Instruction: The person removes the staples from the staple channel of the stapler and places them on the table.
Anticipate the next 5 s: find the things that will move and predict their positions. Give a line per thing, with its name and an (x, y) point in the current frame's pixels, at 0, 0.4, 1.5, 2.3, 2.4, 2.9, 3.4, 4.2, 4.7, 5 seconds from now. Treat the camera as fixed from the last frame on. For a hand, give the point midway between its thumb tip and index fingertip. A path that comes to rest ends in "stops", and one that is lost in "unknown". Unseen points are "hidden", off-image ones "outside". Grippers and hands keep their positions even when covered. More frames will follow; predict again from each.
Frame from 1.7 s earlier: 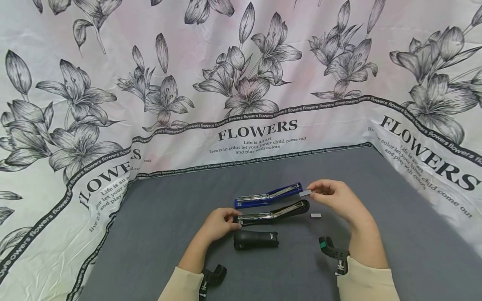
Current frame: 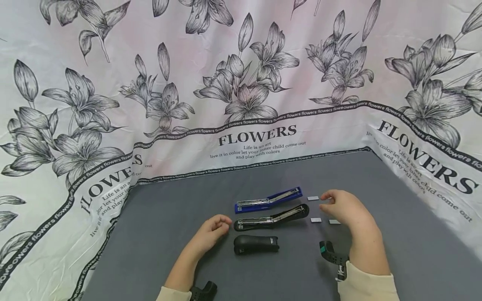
black stapler: (256, 244) (256, 244) (246, 240) (271, 242) (271, 242) (269, 244) (262, 248) (259, 249) stops
left hand: (235, 224) (244, 247) stops
right hand: (322, 202) (284, 205) (246, 236) (306, 230) (308, 231) (287, 230) (268, 243) (266, 247) (261, 242) (259, 241)

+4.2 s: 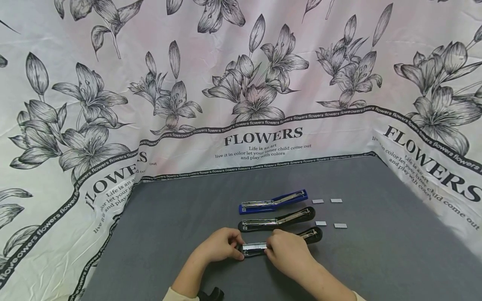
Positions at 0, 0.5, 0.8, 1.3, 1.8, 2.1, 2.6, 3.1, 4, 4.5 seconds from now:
black stapler: (263, 251) (259, 251) (259, 251) (270, 247) (276, 246) stops
silver staple strip: (261, 246) (258, 245) (258, 245) (266, 236) (283, 222) (294, 216) (316, 211) (327, 228) (325, 243) (326, 244)
right hand: (271, 249) (266, 244) (263, 243) (272, 234) (290, 223) (302, 217) (322, 214) (336, 229) (336, 240) (333, 219)

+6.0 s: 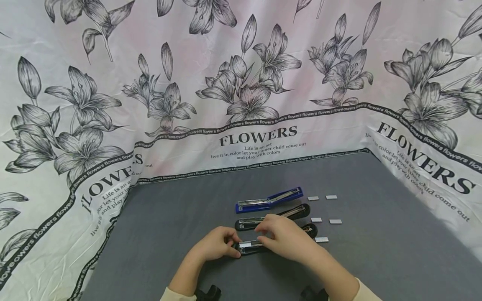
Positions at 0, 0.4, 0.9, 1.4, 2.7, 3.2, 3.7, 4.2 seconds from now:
black stapler: (258, 247) (250, 250) (250, 250) (249, 251) (273, 243) stops
silver staple strip: (245, 244) (245, 245) (245, 244) (244, 244) (268, 222) (293, 222) (326, 226) (338, 235)
right hand: (260, 234) (255, 247) (254, 246) (248, 240) (276, 221) (303, 222) (333, 226) (346, 234)

